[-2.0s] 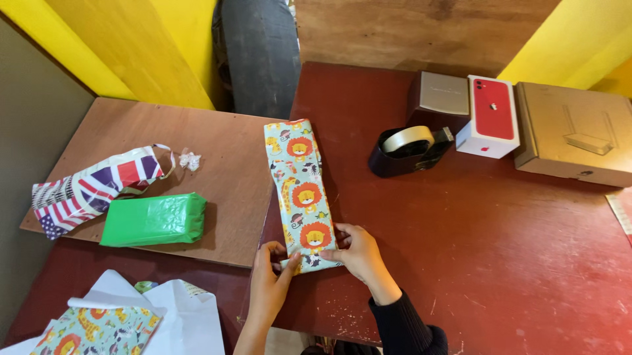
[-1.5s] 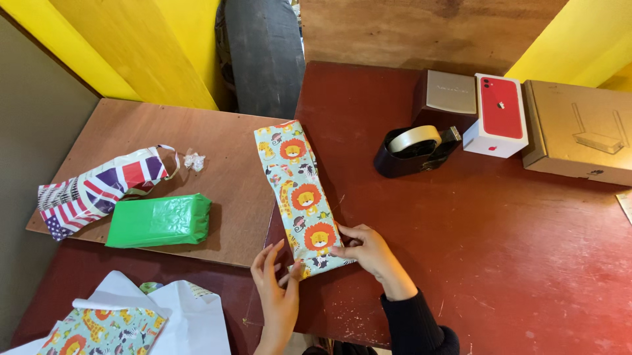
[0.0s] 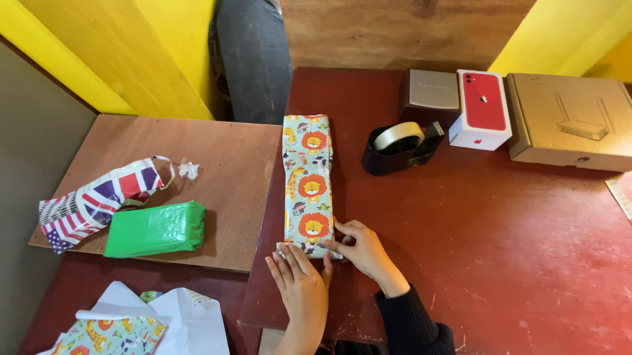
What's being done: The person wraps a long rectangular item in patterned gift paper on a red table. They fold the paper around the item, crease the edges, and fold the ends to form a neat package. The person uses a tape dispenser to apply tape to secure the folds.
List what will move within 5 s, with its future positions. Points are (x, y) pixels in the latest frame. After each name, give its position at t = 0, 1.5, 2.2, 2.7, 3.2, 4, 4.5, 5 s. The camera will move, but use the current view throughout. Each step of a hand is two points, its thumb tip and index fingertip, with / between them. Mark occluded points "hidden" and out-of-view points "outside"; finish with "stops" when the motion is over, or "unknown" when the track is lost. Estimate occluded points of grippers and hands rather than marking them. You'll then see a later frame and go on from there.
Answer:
long package in animal-print gift paper: (308, 187) (303, 186) (298, 189) (297, 186) (297, 187) (303, 188) (300, 192) (293, 194)
left hand: (323, 253)/(287, 245) (285, 264)/(276, 249) (297, 260)/(286, 251) (298, 260)/(286, 249) (304, 245)/(295, 222) (308, 189)/(302, 167) (300, 169)/(307, 158) (286, 267)/(269, 213)
right hand: (326, 243)/(332, 225) (311, 247)/(310, 239) (310, 239)/(299, 230) (311, 243)/(303, 223) (314, 243)/(310, 225) (314, 249)/(316, 230) (317, 249)/(320, 233) (314, 248)/(328, 199)

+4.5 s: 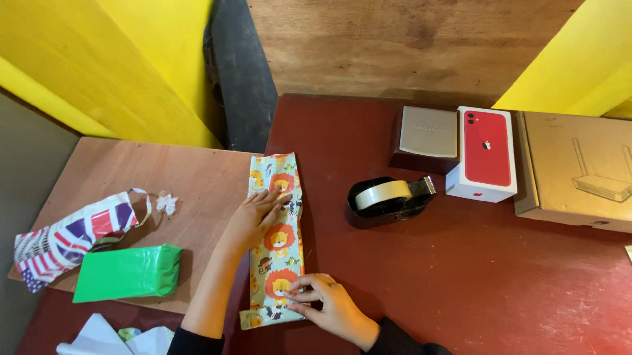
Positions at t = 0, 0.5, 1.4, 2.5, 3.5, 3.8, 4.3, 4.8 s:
long package in animal-print gift paper: (276, 240) (269, 241) (276, 306) (281, 230) (295, 272) (294, 298) (307, 308) (303, 329)
left hand: (278, 210)/(287, 196) (260, 322)/(245, 258) (282, 289)/(276, 257) (304, 287)/(289, 260) (316, 314)/(288, 275) (304, 334)/(246, 286) (303, 309)/(268, 275) (307, 304)/(282, 272)
right hand: (292, 309)/(295, 289) (287, 310)/(305, 251) (321, 282)/(306, 255) (294, 313)/(327, 228) (313, 303)/(346, 242) (284, 348)/(345, 278) (300, 349)/(370, 294) (293, 347)/(311, 354)

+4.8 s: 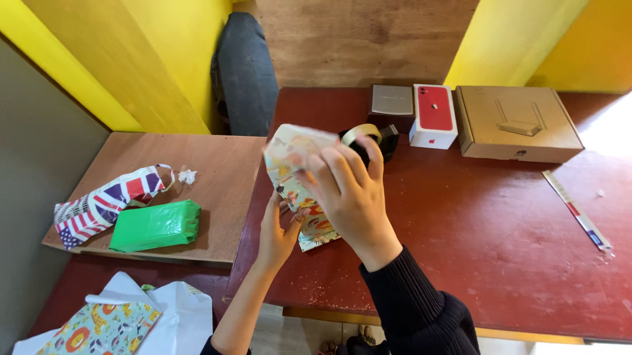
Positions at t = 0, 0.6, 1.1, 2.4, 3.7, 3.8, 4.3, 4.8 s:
long package in animal-print gift paper: (304, 200) (314, 198) (318, 199) (322, 196) (308, 191) stops
left hand: (305, 214)/(286, 184) (307, 223)/(289, 190) (307, 223)/(288, 202) (316, 222)/(288, 184) (254, 159)/(254, 143) (255, 152)/(253, 136) (300, 200)/(302, 192) (294, 201)/(298, 193)
right hand: (300, 170)/(312, 156) (305, 163)/(298, 150) (389, 156)/(390, 134) (313, 219)/(340, 169) (314, 201)/(315, 180) (313, 200)/(314, 179) (317, 197)/(317, 180) (317, 195)/(313, 183)

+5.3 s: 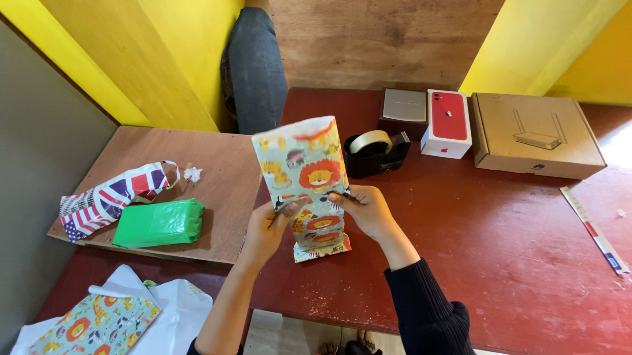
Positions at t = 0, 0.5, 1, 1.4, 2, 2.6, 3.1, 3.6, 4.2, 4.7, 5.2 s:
long package in animal-print gift paper: (312, 201) (312, 204) (316, 222) (319, 245) (319, 246) (318, 250) (315, 244) (310, 209) stops
left hand: (295, 207)/(304, 202) (291, 211)/(298, 205) (287, 219)/(294, 208) (289, 229)/(302, 210) (297, 234)/(309, 208) (298, 237)/(304, 215) (285, 231)/(286, 218) (280, 226)/(277, 221) (278, 225)/(277, 224) (277, 222)/(275, 213) (276, 216)/(268, 198)
right hand: (331, 198)/(325, 195) (333, 203)/(326, 198) (343, 208)/(334, 196) (339, 220)/(329, 205) (336, 223)/(318, 204) (335, 230)/(318, 211) (331, 238)/(327, 214) (324, 207)/(330, 201) (327, 205)/(354, 210) (328, 190)/(357, 206) (326, 187)/(350, 201)

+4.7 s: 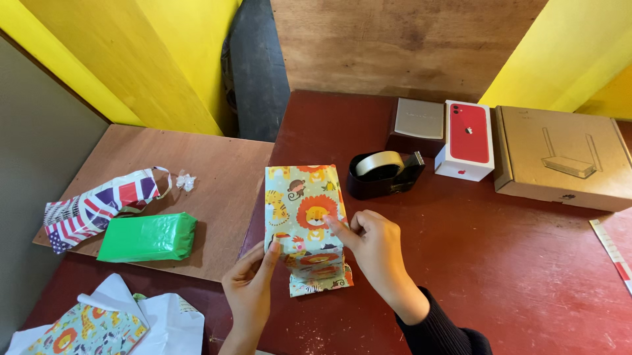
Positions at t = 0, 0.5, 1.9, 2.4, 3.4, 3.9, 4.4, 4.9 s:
long package in animal-print gift paper: (310, 237) (311, 239) (309, 240) (305, 231) (305, 264) (301, 277) (309, 278) (309, 276)
left hand: (274, 250)/(272, 238) (273, 245)/(265, 222) (292, 250)/(283, 240) (285, 241)/(286, 234) (269, 269)/(281, 247) (264, 275)/(278, 259) (257, 285)/(266, 263) (265, 288)/(279, 261)
right hand: (331, 220)/(364, 241) (329, 219)/(355, 236) (319, 242)/(336, 208) (318, 233)/(327, 225) (332, 245)/(326, 241) (345, 256)/(322, 242) (333, 258)/(324, 240) (333, 261)/(313, 245)

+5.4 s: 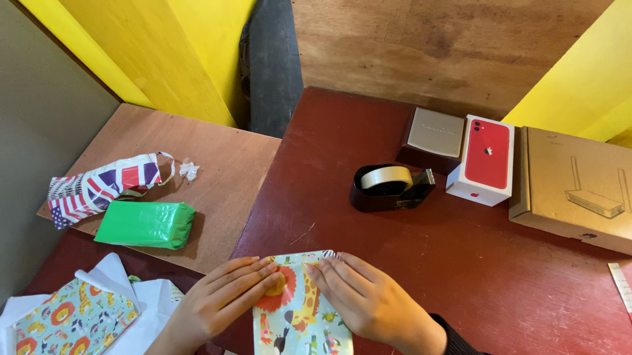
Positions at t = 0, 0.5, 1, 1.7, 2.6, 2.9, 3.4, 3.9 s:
long package in animal-print gift paper: (301, 298) (303, 298) (303, 282) (309, 266) (308, 256) (307, 253) (308, 255) (303, 257)
left hand: (256, 301)/(273, 270) (254, 301)/(272, 274) (268, 285)/(274, 269) (271, 277)/(267, 271) (263, 260)/(266, 254) (261, 255)/(265, 250) (266, 258)/(244, 233) (270, 280)/(287, 256)
right hand: (327, 288)/(314, 268) (331, 293)/(317, 272) (325, 293)/(332, 271) (324, 271)/(335, 262) (332, 252)/(356, 261) (329, 243)/(356, 253) (330, 246)/(353, 247) (328, 273)/(315, 250)

